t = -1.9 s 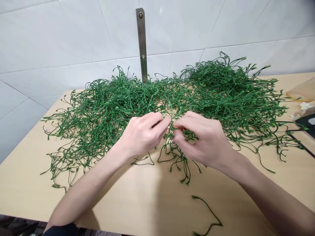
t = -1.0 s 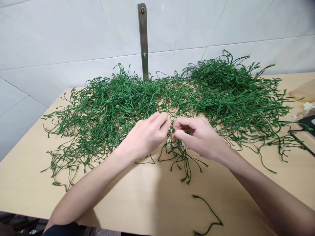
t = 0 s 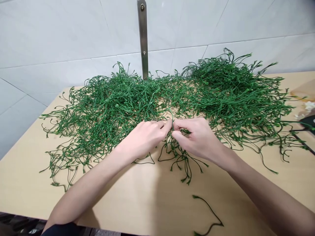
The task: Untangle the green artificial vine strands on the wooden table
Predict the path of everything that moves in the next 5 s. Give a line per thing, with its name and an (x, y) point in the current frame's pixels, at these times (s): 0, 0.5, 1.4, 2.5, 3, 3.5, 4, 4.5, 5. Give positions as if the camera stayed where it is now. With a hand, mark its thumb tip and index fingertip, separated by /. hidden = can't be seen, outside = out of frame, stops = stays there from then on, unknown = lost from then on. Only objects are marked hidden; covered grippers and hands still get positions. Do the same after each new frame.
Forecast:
green artificial vine strand: (173, 126) (165, 116) (169, 120) (171, 124) (170, 124) (172, 127) (171, 126) stops
left hand: (155, 129)/(167, 125) (154, 117)/(161, 112) (164, 121)/(163, 120) (170, 128)/(160, 130) stops
right hand: (178, 130)/(183, 138) (178, 117)/(172, 110) (175, 124)/(170, 124) (175, 126)/(172, 127) (177, 128)/(175, 130) (178, 126)/(181, 135) (176, 129)/(169, 132) (175, 129)/(168, 132) (177, 127)/(172, 136)

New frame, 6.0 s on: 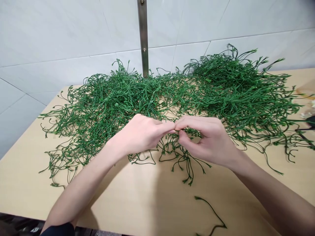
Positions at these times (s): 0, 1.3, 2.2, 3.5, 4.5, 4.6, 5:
green artificial vine strand: (176, 130) (167, 123) (169, 124) (170, 129) (168, 132) (167, 132) (165, 135)
left hand: (163, 128)/(162, 135) (168, 122)/(165, 119) (167, 125)/(174, 125) (172, 130)/(170, 132) (171, 143)/(166, 135) (170, 137)/(166, 134) (173, 147)/(166, 140)
right hand: (181, 130)/(177, 137) (172, 132)/(168, 127) (173, 130)/(170, 120) (177, 132)/(173, 139) (173, 133)/(177, 136) (173, 133)/(176, 137) (170, 134)/(174, 141)

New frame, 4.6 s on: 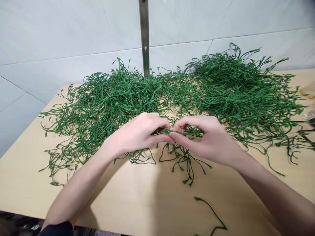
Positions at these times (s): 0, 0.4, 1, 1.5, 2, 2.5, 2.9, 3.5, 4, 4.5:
left hand: (171, 138)/(166, 135) (173, 148)/(167, 141) (177, 153)/(163, 140) (167, 139)/(163, 138) (165, 139)/(163, 139) stops
right hand: (173, 133)/(177, 138) (170, 134)/(175, 141) (170, 135)/(174, 140) (170, 135)/(174, 141) (172, 138)/(170, 146) (173, 138)/(172, 146) (172, 138)/(172, 147) (172, 138)/(174, 148) stops

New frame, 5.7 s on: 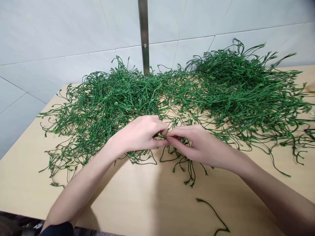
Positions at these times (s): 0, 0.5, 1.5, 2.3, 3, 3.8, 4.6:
green artificial vine strand: (164, 137) (164, 137) (170, 127) (174, 121) (178, 112) (174, 122) (167, 116)
left hand: (166, 142)/(162, 138) (166, 142)/(162, 138) (169, 130)/(165, 130) (169, 122)/(169, 126) (167, 117)/(164, 132) (171, 125)/(172, 124) (170, 119)/(149, 135)
right hand: (172, 141)/(178, 149) (172, 141)/(177, 150) (173, 124)/(175, 133) (177, 118)/(186, 134) (197, 125)/(166, 116) (181, 124)/(177, 129) (187, 131)/(173, 120)

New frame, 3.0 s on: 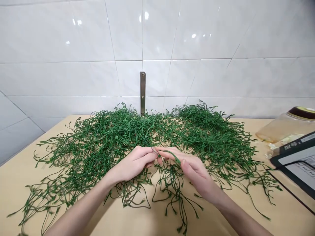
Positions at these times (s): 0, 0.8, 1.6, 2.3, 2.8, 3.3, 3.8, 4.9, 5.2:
green artificial vine strand: (165, 151) (164, 158) (158, 154) (166, 160) (167, 159) (169, 165) (169, 160) (167, 159) (168, 163)
left hand: (158, 154)/(156, 167) (162, 161)/(162, 160) (160, 156)/(144, 169) (168, 166)/(169, 162) (161, 158)/(149, 172) (168, 164)/(158, 179) (164, 160)/(165, 160) (161, 161)/(162, 162) (165, 163)/(155, 167)
right hand: (176, 163)/(157, 154) (168, 161)/(166, 165) (171, 167)/(162, 157) (170, 157)/(172, 170) (177, 165)/(169, 173) (169, 169)/(168, 175) (171, 154)/(175, 174) (169, 160)/(175, 174) (166, 156)/(184, 175)

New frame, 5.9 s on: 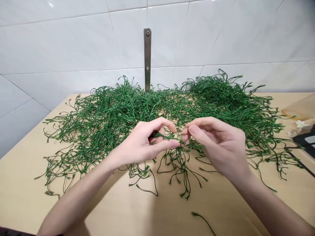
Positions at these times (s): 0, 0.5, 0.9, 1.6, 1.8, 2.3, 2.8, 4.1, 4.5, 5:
green artificial vine strand: (168, 137) (171, 134) (176, 136) (175, 133) (175, 135) (173, 136) (171, 135) (171, 152) (162, 131) (171, 133)
left hand: (180, 143)/(175, 135) (169, 139)/(171, 133) (174, 137)/(173, 132) (172, 133)/(172, 133) (173, 134)/(173, 135) (172, 133)/(176, 136) (172, 130)/(172, 125) (178, 145)/(178, 142) (166, 126)/(163, 128) (171, 132)/(169, 132)
right hand: (189, 128)/(188, 130) (186, 132)/(190, 132) (177, 142)/(180, 127) (179, 135)/(176, 132) (181, 136)/(179, 134) (177, 137)/(177, 138) (173, 140)/(172, 134) (181, 151)/(177, 155) (180, 142)/(177, 148) (174, 135)/(176, 128)

